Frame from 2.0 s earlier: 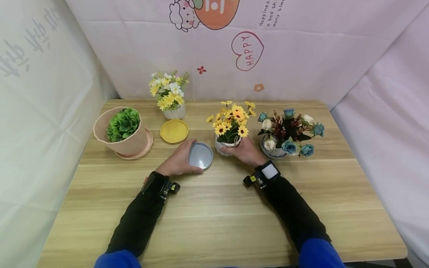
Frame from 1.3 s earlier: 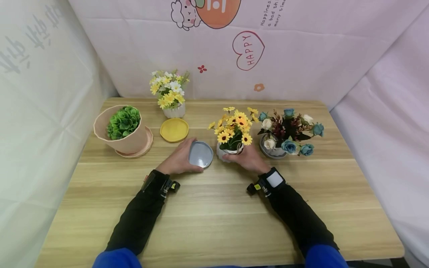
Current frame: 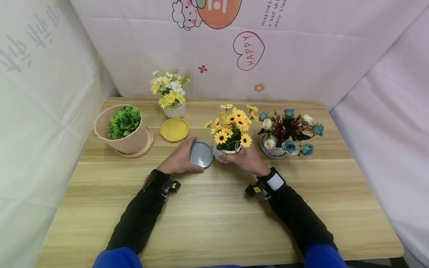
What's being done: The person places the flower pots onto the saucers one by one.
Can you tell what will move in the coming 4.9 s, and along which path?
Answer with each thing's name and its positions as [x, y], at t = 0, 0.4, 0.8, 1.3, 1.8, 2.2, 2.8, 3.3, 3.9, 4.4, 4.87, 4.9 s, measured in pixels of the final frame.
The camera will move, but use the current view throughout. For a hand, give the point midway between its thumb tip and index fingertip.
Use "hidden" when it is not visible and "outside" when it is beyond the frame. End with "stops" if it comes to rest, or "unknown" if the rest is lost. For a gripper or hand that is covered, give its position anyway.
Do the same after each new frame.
pot of orange-yellow daisies: [229, 138] [212, 138] [202, 139] [198, 140] [198, 141] [198, 141] [201, 141] [202, 140] [214, 136] [221, 131] [226, 126] [227, 125]
gray saucer: [200, 154] [198, 156] [198, 158] hidden hidden hidden [200, 160] [202, 159] [213, 155] [219, 151] [225, 145] [225, 145]
left hand: [204, 153] [206, 153] [207, 151] [205, 152] [205, 154] [205, 153] [203, 153] [202, 152] [214, 148] [222, 146] [227, 142] [227, 141]
right hand: [225, 146] [210, 144] [201, 145] [197, 145] [197, 147] [197, 148] [203, 153] [203, 152] [214, 147] [222, 143] [229, 139] [230, 139]

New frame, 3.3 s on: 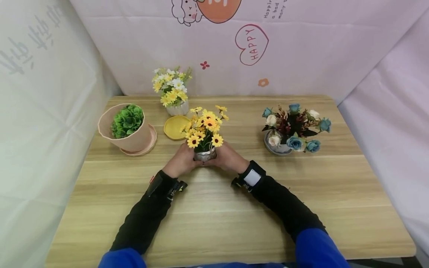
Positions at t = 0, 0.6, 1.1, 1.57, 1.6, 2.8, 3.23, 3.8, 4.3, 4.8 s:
pot of orange-yellow daisies: [204, 138] [216, 133] [224, 128] [229, 123] [230, 122] [238, 108] stops
gray saucer: [204, 158] [215, 153] [222, 149] [228, 143] [228, 143] [235, 126] stops
left hand: [205, 150] [217, 146] [225, 143] [230, 140] [230, 139] [236, 122] [236, 121] [218, 119] [184, 128] [184, 129]
right hand: [206, 150] [217, 145] [225, 141] [233, 137] [233, 136] [241, 123] [241, 122] [239, 124] [222, 133] [197, 110]

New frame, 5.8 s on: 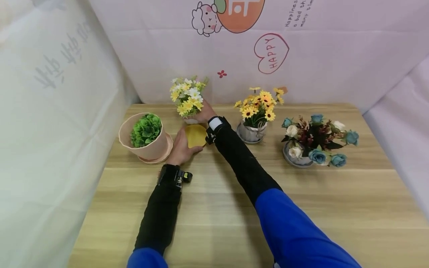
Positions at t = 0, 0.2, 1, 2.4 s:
pot of white and yellow flowers: [189, 100] [189, 100] [191, 102] [214, 116]
right hand: [190, 106] [189, 106] [190, 108] [215, 119]

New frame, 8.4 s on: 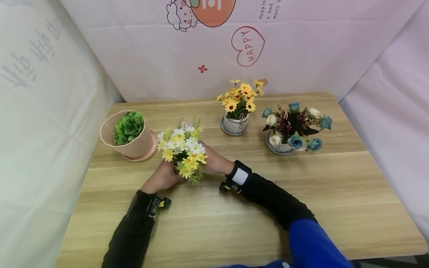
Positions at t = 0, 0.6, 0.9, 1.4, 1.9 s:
pot of white and yellow flowers: [183, 152] [184, 150] [184, 149] [185, 142] [187, 130]
left hand: [192, 163] [193, 162] [192, 162] [194, 156] [196, 145]
right hand: [191, 156] [195, 157] [196, 156] [202, 148] [201, 138]

